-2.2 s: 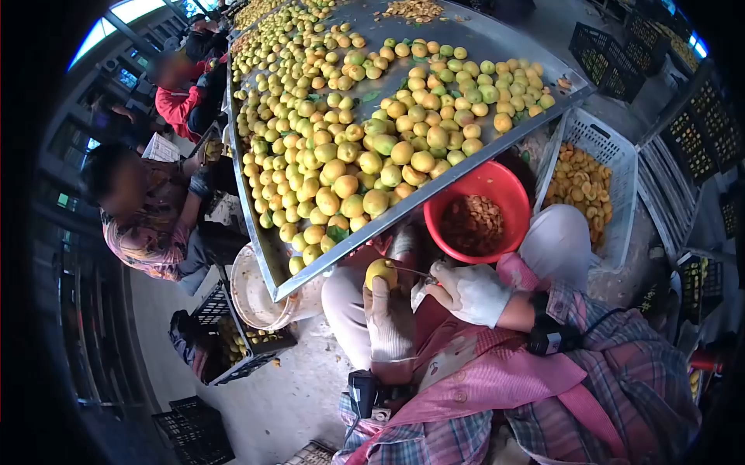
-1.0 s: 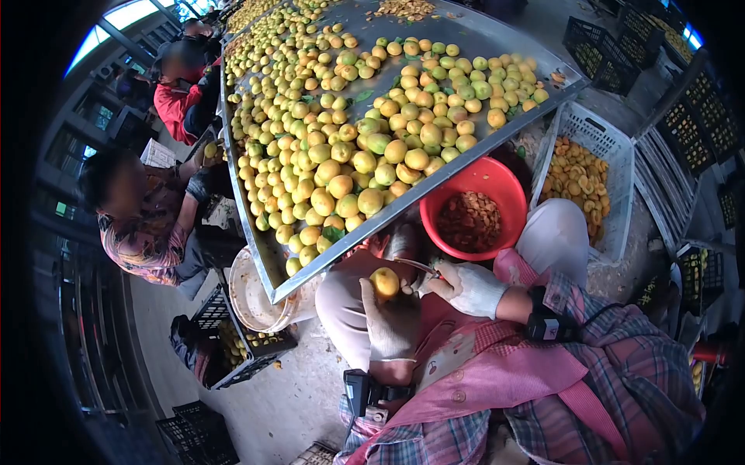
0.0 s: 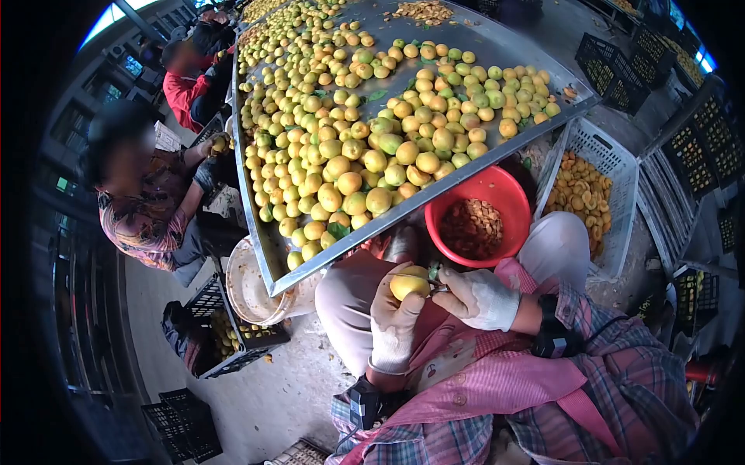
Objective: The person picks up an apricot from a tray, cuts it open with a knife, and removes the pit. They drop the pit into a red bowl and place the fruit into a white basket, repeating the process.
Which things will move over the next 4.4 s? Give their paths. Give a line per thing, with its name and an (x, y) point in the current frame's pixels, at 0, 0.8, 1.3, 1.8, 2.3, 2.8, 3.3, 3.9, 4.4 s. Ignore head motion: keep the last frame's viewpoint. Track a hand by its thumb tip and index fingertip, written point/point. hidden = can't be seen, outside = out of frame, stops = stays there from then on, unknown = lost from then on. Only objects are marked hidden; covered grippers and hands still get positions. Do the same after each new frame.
curved knife with red handle: (433, 286) (440, 288) (445, 282) (445, 278) (442, 278) (441, 283) (464, 312) (474, 301) (570, 227)
yellow apricot: (409, 285) (409, 286) (420, 276) (416, 271) (414, 274) (414, 276) (437, 306) (450, 295) (444, 299)
left hand: (418, 299)/(412, 266) (426, 305)/(411, 264) (406, 289)/(421, 255) (428, 284)/(423, 261) (433, 279)/(408, 254) (433, 279)/(410, 260) (446, 317)/(431, 287) (456, 306)/(445, 281) (454, 310)/(450, 280)
right hand: (437, 301)/(441, 279) (440, 306)/(442, 283) (438, 299)/(444, 277) (438, 293)/(438, 271) (442, 292)/(441, 274) (438, 295)/(427, 252) (448, 326)/(419, 284) (458, 317)/(441, 275) (555, 213)/(554, 174)

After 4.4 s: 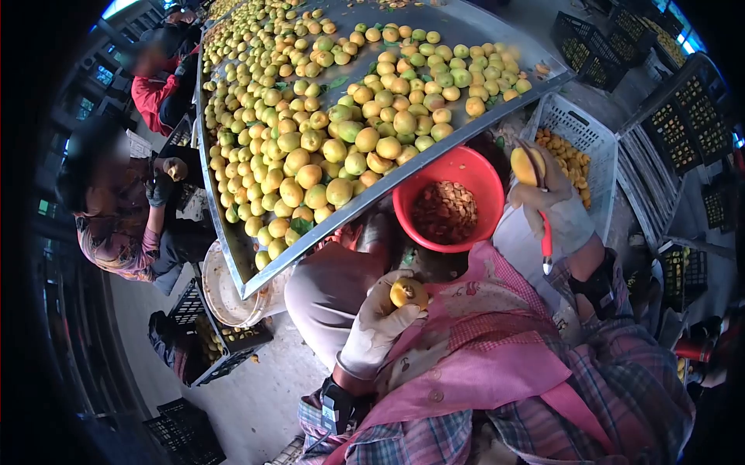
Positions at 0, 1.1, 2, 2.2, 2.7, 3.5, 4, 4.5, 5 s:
curved knife with red handle: (544, 209) (482, 213) (431, 251) (421, 258) (434, 228) (411, 279) (440, 234) (448, 247) (416, 306)
yellow apricot: (409, 294) (400, 287) (405, 298) (410, 302) (424, 308) (427, 308) (428, 308) (426, 322) (434, 332)
left hand: (418, 305)/(414, 273) (423, 289)/(409, 271) (429, 301)/(418, 283) (434, 306)/(427, 292) (446, 310)/(440, 296) (441, 316)/(439, 302) (451, 313)/(439, 301) (424, 311)/(441, 315) (418, 317)/(431, 309)
right hand: (526, 196)/(523, 153) (442, 210)/(422, 210) (392, 268)/(381, 265) (381, 277)/(373, 278) (405, 238)/(390, 257) (381, 295)/(379, 297) (418, 238)/(403, 258) (416, 254)/(403, 270) (381, 329)/(386, 329)

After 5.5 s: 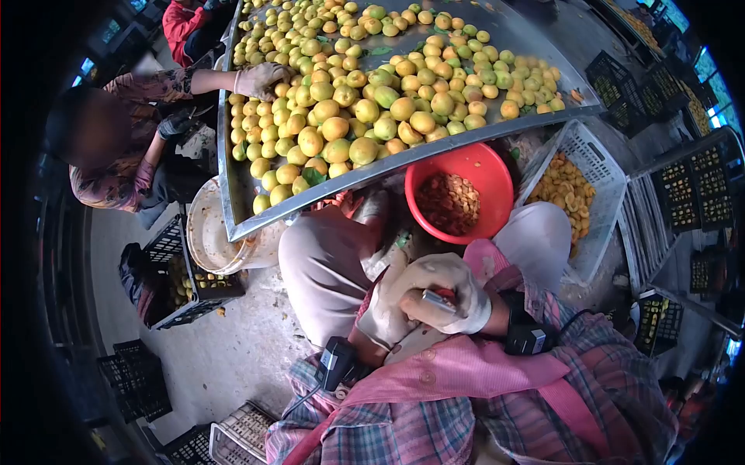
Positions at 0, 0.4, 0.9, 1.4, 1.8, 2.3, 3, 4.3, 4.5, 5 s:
curved knife with red handle: (440, 299) (429, 242) (459, 213) (469, 212) (574, 239) (551, 219) (467, 212) (446, 254) (444, 259) (440, 223)
yellow apricot: (414, 285) (397, 254) (400, 241) (438, 221) hidden hidden hidden hidden hidden hidden
yellow-orange apricot: (334, 129) (334, 129) (334, 129) (334, 129) (334, 129) (341, 125) (361, 183) (412, 259) (412, 264) (413, 245)
left hand: (392, 253)/(423, 261) (372, 242)/(397, 239) (370, 221)/(408, 230) (411, 209)/(443, 208) (345, 139)/(328, 125) (354, 133)/(336, 118) (344, 191)/(359, 166) (382, 263)/(427, 242) (379, 273)/(429, 251) (407, 269)/(421, 229)
right hand: (408, 298)/(404, 291) (412, 241)/(407, 234) (447, 218)/(439, 202) (456, 220)/(443, 220) (587, 211)/(581, 211) (553, 215)/(538, 216) (473, 207)/(447, 200) (435, 272)/(430, 206) (433, 278)/(429, 211) (436, 237)/(424, 190)

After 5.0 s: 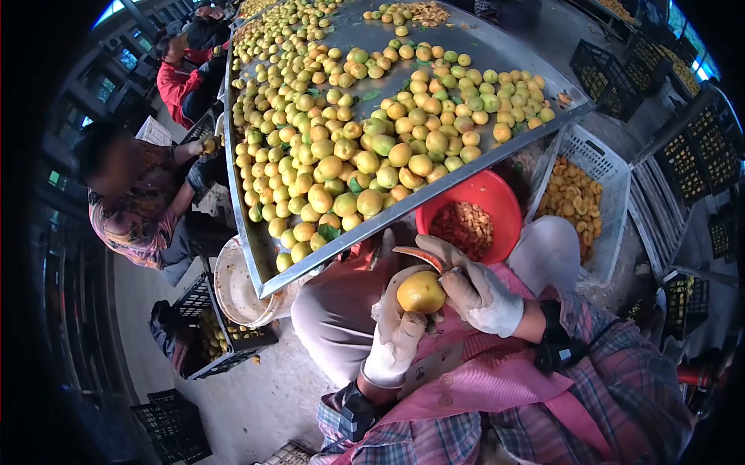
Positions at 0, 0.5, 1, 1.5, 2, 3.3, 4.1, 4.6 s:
curved knife with red handle: (442, 270) (439, 284) (437, 283) (434, 294) (434, 287) (453, 288) (441, 296) (448, 300)
yellow-orange apricot: (420, 293) (414, 296) (394, 288) (400, 290) (404, 280) (370, 275) (411, 286) (419, 293)
left hand: (414, 318)/(427, 275) (434, 321)/(406, 270) (384, 306)/(387, 265) (399, 305)/(401, 269) (396, 297)/(412, 269) (348, 278)/(384, 258) (383, 296)/(414, 262) (428, 316)/(413, 264)
right hand: (440, 283)/(424, 241) (445, 265)/(476, 309) (442, 281)/(437, 299) (441, 314)/(434, 302) (434, 312)/(430, 297) (446, 305)/(447, 293) (435, 318)/(437, 286) (440, 319)/(447, 294)

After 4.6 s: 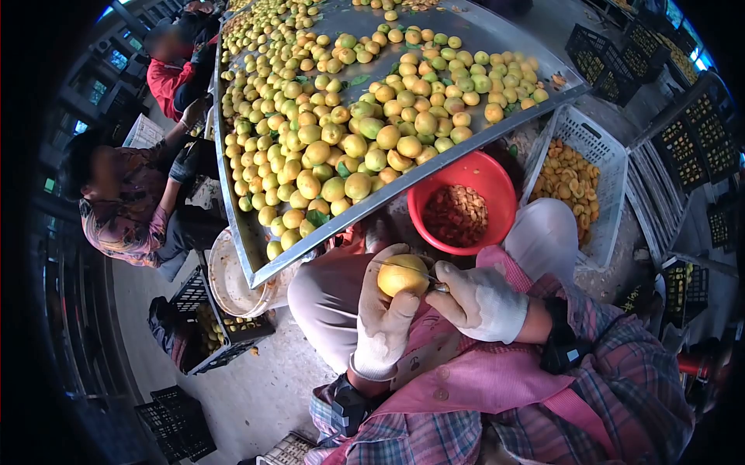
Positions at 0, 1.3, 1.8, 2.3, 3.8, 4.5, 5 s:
yellow-orange apricot: (403, 277) (404, 274) (405, 270) (406, 266) (395, 261) (402, 267) (400, 277)
left hand: (412, 301)/(398, 247) (395, 297)/(405, 245) (405, 284)/(403, 247) (429, 278)/(403, 246) (416, 270)/(395, 245) (432, 275)/(403, 251) (421, 277)/(400, 259)
right hand: (429, 304)/(435, 278) (426, 301)/(437, 277) (425, 298)/(433, 275) (431, 290)/(435, 269) (426, 286)/(433, 268) (436, 293)/(429, 274) (429, 300)/(428, 273)

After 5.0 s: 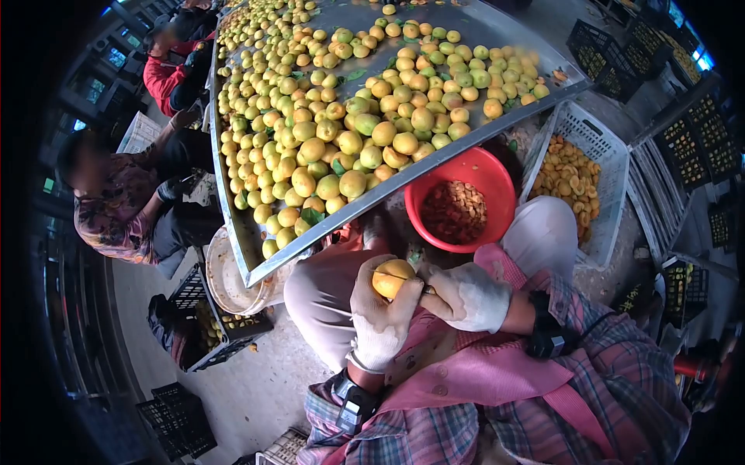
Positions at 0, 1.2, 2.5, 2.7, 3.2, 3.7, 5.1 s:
curved knife with red handle: (426, 287) (448, 317) (562, 223) (511, 249) (503, 228) (467, 258) (430, 260)
yellow-orange apricot: (393, 279) (417, 311) (425, 274) (417, 278) (426, 292) (426, 301) (414, 271)
left hand: (414, 280)/(394, 261) (440, 322)/(419, 289) (424, 284)/(418, 249) (421, 287)/(412, 254) (450, 301)/(433, 272) (456, 308)/(450, 291) (416, 280)/(414, 253)
right hand: (423, 302)/(422, 274) (434, 329)/(403, 294) (556, 203)/(558, 180) (496, 252)/(484, 242) (463, 232)/(449, 227) (425, 265)/(420, 272) (421, 278)/(418, 259)

